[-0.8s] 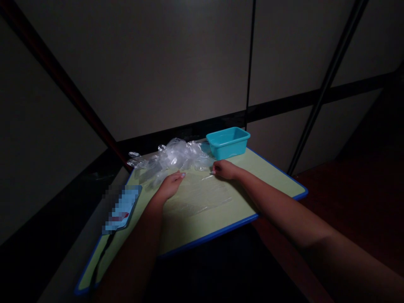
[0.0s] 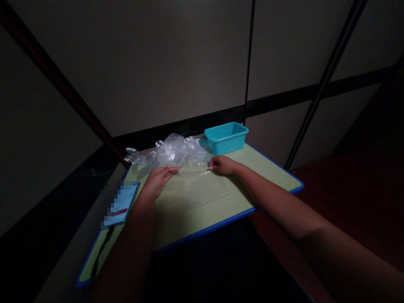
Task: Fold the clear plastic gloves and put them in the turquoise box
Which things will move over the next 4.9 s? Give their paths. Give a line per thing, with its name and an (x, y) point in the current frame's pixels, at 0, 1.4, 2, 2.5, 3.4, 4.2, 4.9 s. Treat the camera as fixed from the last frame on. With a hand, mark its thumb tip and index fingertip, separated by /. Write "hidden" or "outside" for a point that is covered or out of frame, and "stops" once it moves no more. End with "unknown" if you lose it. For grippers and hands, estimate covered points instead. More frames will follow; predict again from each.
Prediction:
left hand: (171, 165)/(178, 169) (181, 174)/(184, 186) (183, 176)/(186, 186) (184, 178)/(188, 188) (189, 186)/(183, 171) (190, 189)/(189, 177) unknown
right hand: (210, 169)/(211, 169) (214, 170)/(212, 170) (215, 163)/(212, 162) (196, 182)/(187, 177) (196, 189)/(185, 183) (198, 183)/(190, 175) (202, 182)/(196, 173)

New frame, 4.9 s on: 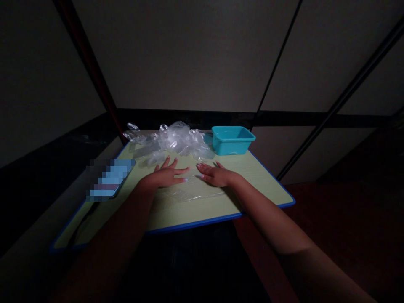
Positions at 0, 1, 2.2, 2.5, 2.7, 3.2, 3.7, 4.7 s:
right hand: (199, 177)/(195, 167) (191, 187)/(184, 171) (202, 177)/(201, 165) (193, 188)/(185, 172) (195, 182)/(191, 167) stops

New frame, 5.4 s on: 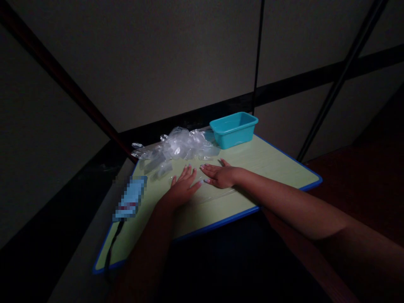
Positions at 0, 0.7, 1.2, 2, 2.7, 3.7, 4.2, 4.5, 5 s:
left hand: (199, 182)/(196, 170) (202, 184)/(203, 172) (204, 186)/(204, 172) (206, 186)/(204, 172) (200, 178)/(199, 167) (180, 165)/(181, 159) (185, 197)/(193, 198) (192, 226)/(199, 214) (194, 225)/(200, 211)
right hand: (205, 182)/(198, 170) (211, 178)/(205, 166) (222, 173)/(217, 160) (223, 173)/(217, 161) (221, 171)/(216, 158) (219, 183)/(208, 167) (216, 181)/(209, 164) (216, 178)/(209, 162) unknown

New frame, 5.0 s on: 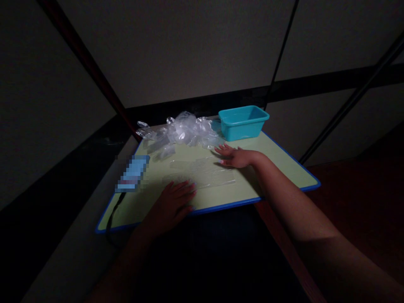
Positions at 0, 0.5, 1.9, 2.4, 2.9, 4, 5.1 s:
left hand: (190, 207)/(197, 196) (190, 207)/(198, 192) (186, 189)/(195, 183) (193, 187)/(195, 180) (182, 185)/(188, 181) (194, 178)/(198, 178) (180, 179)/(182, 180)

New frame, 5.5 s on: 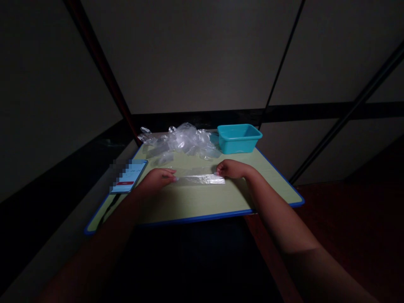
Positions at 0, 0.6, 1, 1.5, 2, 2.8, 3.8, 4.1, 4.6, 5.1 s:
left hand: (177, 180)/(176, 181) (177, 171)/(175, 173) (179, 165)/(177, 169) (186, 171)/(181, 171) (173, 171)/(174, 168) (196, 174)/(194, 171) (188, 172)/(187, 173) (188, 170)/(187, 171) (191, 169)/(188, 170) (191, 169)/(188, 170)
right hand: (218, 175)/(220, 179) (217, 168)/(220, 173) (215, 167)/(218, 172) (217, 173)/(218, 174) (217, 172)/(218, 173) (219, 171)/(218, 172) (219, 169)/(220, 171) (219, 167)/(220, 169) stops

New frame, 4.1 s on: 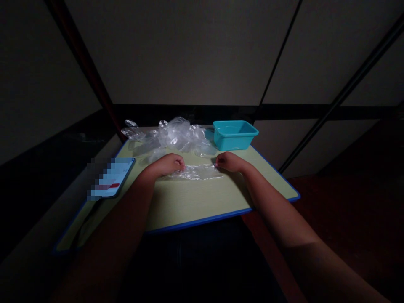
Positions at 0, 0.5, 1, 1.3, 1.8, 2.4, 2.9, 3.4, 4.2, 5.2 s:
left hand: (184, 169)/(183, 169) (187, 168)/(183, 169) (187, 168)/(183, 168) (186, 166)/(183, 168) (187, 165)/(183, 168) (186, 166)/(183, 168) (186, 165)/(183, 168) (187, 165)/(182, 168) (217, 181)/(212, 165) (220, 191)/(210, 165)
right hand: (216, 165)/(217, 167) (216, 164)/(217, 165) (216, 164)/(218, 165) (216, 163)/(218, 165) (216, 163)/(218, 164) (216, 163)/(218, 163) (216, 163)/(218, 163) (216, 164)/(222, 159) (216, 164)/(222, 157) (213, 179)/(210, 156)

